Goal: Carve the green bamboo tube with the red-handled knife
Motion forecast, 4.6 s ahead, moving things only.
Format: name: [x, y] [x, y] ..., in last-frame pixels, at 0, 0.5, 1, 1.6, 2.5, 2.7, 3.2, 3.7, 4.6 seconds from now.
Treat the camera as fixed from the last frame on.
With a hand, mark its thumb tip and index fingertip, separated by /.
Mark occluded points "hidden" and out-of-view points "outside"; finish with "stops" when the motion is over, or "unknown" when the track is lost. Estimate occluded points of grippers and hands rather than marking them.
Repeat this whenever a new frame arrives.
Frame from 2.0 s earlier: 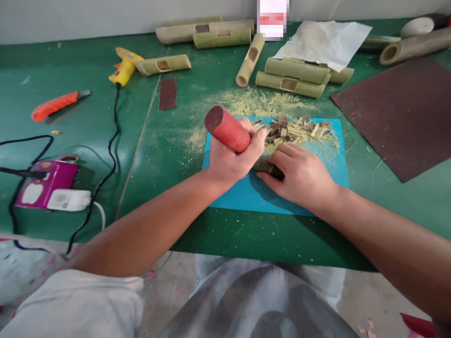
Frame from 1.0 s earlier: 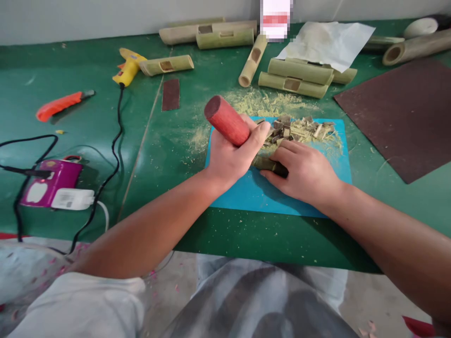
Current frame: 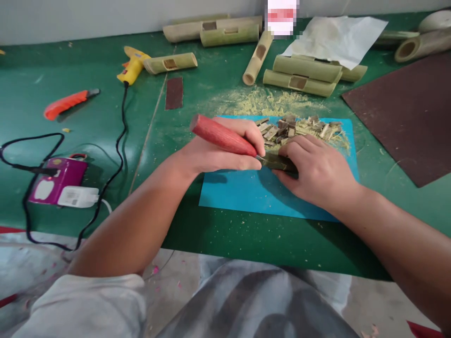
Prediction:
red-handled carving knife: [228, 140] [231, 152] [220, 126] [227, 162] [216, 130] [212, 148] [208, 145] [223, 169] [224, 127]
dark green bamboo tube: [275, 161] [282, 158] [278, 163] [285, 159] [279, 162] [282, 162] [279, 170] [277, 173] [274, 169]
left hand: [235, 171]/[228, 161] [235, 181]/[239, 168] [241, 150]/[229, 150] [243, 191]/[244, 171] [237, 151]/[233, 150] [242, 163]/[236, 158] [235, 153]/[231, 160] [243, 176]/[237, 182] [257, 145]/[235, 158]
right hand: [245, 169]/[247, 164] [250, 166]/[257, 163] [246, 167]/[252, 168] [252, 166]/[259, 164] [250, 165]/[255, 166] [252, 166]/[256, 166] [247, 173]/[251, 174] [242, 176]/[247, 175] [237, 172]/[255, 170]

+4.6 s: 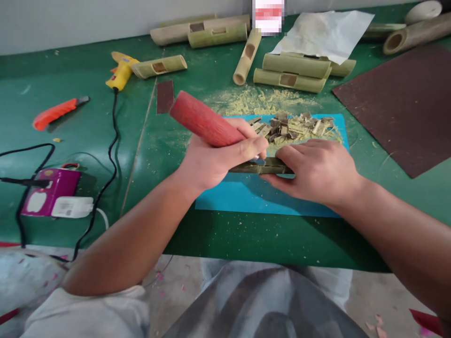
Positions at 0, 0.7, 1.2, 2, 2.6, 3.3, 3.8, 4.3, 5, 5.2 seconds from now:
red-handled carving knife: [214, 128] [223, 124] [226, 124] [174, 131] [208, 132] [260, 145] [254, 144] [155, 122] [234, 143] [238, 144]
dark green bamboo tube: [268, 166] [266, 169] [265, 172] [265, 167] [267, 162] [348, 104] [290, 126] [264, 158] [268, 166] [269, 167]
left hand: [246, 144]/[228, 158] [242, 133]/[224, 154] [241, 140]/[224, 158] [204, 117]/[208, 146] [201, 133]/[218, 148] [242, 148]/[238, 139] [212, 149]/[231, 132] [166, 104]/[181, 130] [242, 141]/[226, 152] [243, 144]/[227, 153]
right hand: [231, 172]/[249, 168] [230, 176]/[247, 171] [228, 178]/[245, 172] [226, 177]/[246, 171] [237, 170]/[236, 163] [256, 128]/[265, 126] [264, 141]/[285, 89] [231, 169]/[237, 167] [230, 172]/[234, 168] [229, 172]/[231, 166]

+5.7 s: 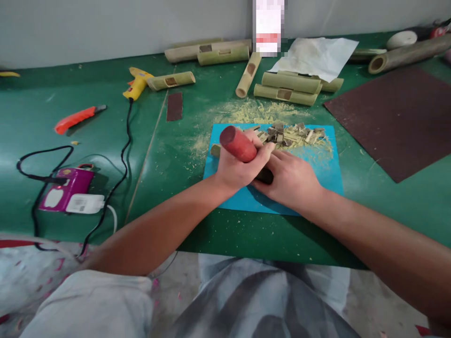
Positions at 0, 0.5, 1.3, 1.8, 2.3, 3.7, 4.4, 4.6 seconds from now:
red-handled carving knife: [241, 147] [235, 134] [234, 140] [231, 135] [233, 137] [209, 176] [207, 165] [209, 168]
dark green bamboo tube: [261, 173] [259, 173] [259, 174] [258, 174] [258, 173] [262, 166] [261, 161] [263, 162]
left hand: [240, 146]/[224, 160] [237, 134]/[220, 158] [236, 138]/[225, 157] [230, 133]/[213, 160] [239, 136]/[224, 157] [224, 156]/[219, 165] [221, 151]/[219, 164] unknown
right hand: [223, 177]/[227, 168] [223, 179]/[229, 175] [225, 181]/[233, 178] [223, 182]/[233, 183] [224, 181]/[230, 177] [229, 173]/[229, 169] [236, 168]/[230, 161] [239, 168]/[230, 160]

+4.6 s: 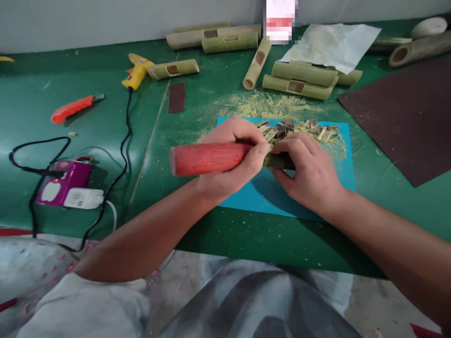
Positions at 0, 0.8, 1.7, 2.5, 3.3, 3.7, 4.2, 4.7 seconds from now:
red-handled carving knife: [218, 166] [224, 177] [217, 176] [217, 185] [210, 187] [198, 192] [216, 180] [216, 181]
dark green bamboo tube: [273, 161] [271, 171] [267, 172] [264, 173] [262, 172] [258, 174] [263, 172] [263, 172]
right hand: [246, 167]/[238, 158] [241, 180]/[234, 170] [238, 179]/[233, 171] [235, 181]/[235, 174] [230, 181]/[232, 173] stops

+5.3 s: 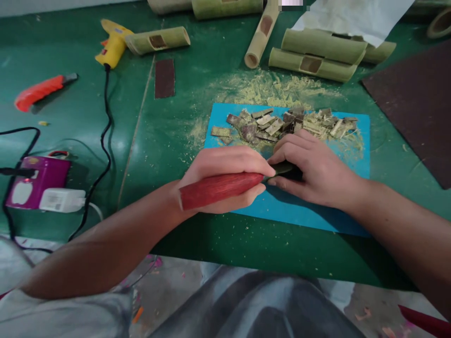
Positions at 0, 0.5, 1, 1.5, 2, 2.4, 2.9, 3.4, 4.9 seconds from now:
red-handled carving knife: [225, 187] [201, 199] [217, 183] [224, 187] [216, 191] [196, 197] [226, 188] [228, 182] [204, 194]
dark green bamboo tube: [278, 170] [270, 172] [271, 171] [277, 169] [272, 172] [268, 172] [277, 168] [279, 168] [270, 173]
left hand: [234, 183]/[241, 184] [220, 191]/[225, 195] [232, 195]/[234, 179] [236, 197]/[240, 185] [228, 185]/[232, 190] [218, 186]/[219, 191] [241, 196]/[241, 184] [239, 193]/[239, 182] [219, 184]/[218, 192]

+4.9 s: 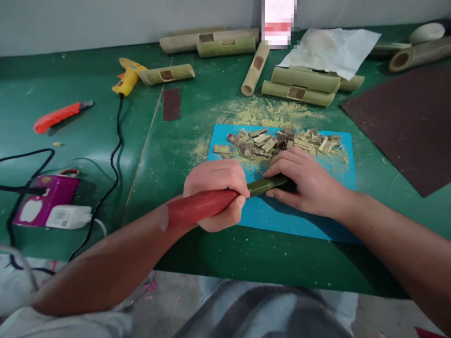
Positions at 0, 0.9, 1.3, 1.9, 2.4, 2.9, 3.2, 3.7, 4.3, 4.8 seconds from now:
red-handled carving knife: [204, 206] [225, 194] [227, 195] [225, 195] [223, 196] [226, 198] [207, 204] [224, 197] [226, 195] [207, 208]
dark green bamboo tube: [264, 185] [271, 182] [274, 181] [272, 181] [271, 182] [273, 181] [266, 184] [271, 182] [272, 181] [265, 184]
left hand: [217, 196]/[216, 204] [235, 207]/[233, 194] [233, 193]/[236, 198] [231, 205]/[233, 193] [236, 210]/[235, 194] [234, 198]/[237, 198] [222, 194]/[225, 202] [236, 207]/[237, 193] [234, 198]/[237, 194] [219, 196]/[218, 204]

